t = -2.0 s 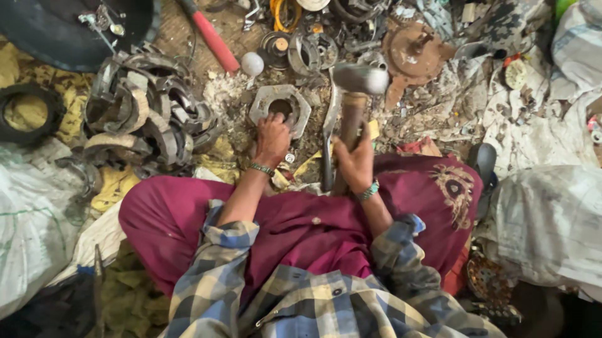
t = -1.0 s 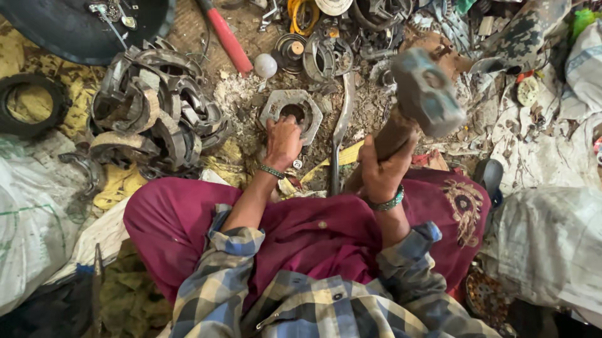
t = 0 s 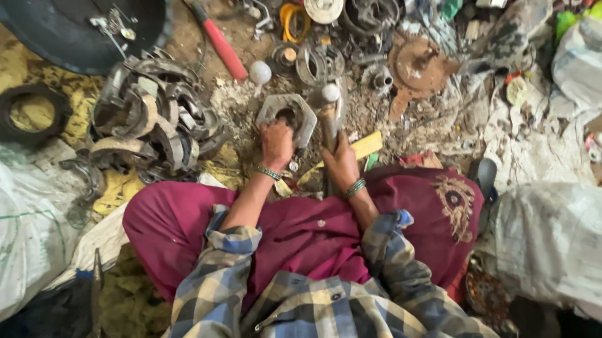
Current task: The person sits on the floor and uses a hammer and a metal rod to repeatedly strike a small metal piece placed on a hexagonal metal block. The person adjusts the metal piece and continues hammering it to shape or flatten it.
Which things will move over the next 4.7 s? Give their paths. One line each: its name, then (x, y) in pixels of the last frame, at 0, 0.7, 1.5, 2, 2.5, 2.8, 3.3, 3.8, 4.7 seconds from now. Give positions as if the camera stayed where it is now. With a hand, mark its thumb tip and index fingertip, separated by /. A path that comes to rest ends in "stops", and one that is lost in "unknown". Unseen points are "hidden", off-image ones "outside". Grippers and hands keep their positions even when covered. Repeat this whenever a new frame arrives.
wooden-handled sledge hammer: (326, 115) (332, 120) (366, 111) (329, 130) (327, 123) (341, 118) (325, 121) (358, 120) (343, 123)
left hand: (293, 140)/(290, 137) (299, 139)/(294, 129) (294, 139)/(295, 128) (289, 134)/(294, 126) (292, 137)/(290, 132) (296, 131)/(293, 123) (293, 132)/(292, 128) (296, 129)/(299, 123) (301, 136)/(293, 135)
right hand: (320, 147)/(337, 130) (325, 156)/(338, 145) (345, 148)/(363, 134) (322, 159)/(335, 145) (321, 152)/(336, 140) (330, 153)/(345, 138) (320, 152)/(335, 137) (336, 146)/(353, 136) (336, 156)/(350, 142)

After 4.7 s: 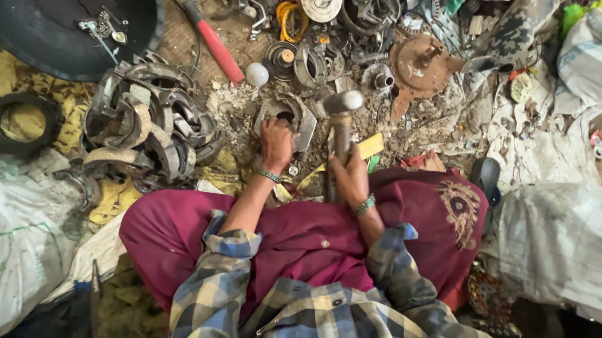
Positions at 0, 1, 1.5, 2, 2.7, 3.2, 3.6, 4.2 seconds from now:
wooden-handled sledge hammer: (341, 124) (355, 118) (385, 123) (354, 120) (326, 134) (329, 132) (327, 131) (371, 127)
small curved metal piece: (295, 109) (298, 107) (298, 106) (297, 101) (281, 101) (291, 117) (299, 125) (298, 118)
left hand: (299, 136)/(291, 136) (296, 133)/(296, 127) (297, 129)/(295, 130) (299, 126)/(296, 126) (287, 111)/(285, 105) (299, 109)/(291, 116) (303, 139)/(291, 126) (291, 141)/(290, 142)
right hand: (334, 157)/(349, 143) (334, 151)/(349, 142) (353, 152)/(370, 143) (339, 158)/(354, 145) (322, 162)/(335, 149) (322, 159)/(333, 150) (321, 159)/(334, 147) (345, 153)/(365, 140)

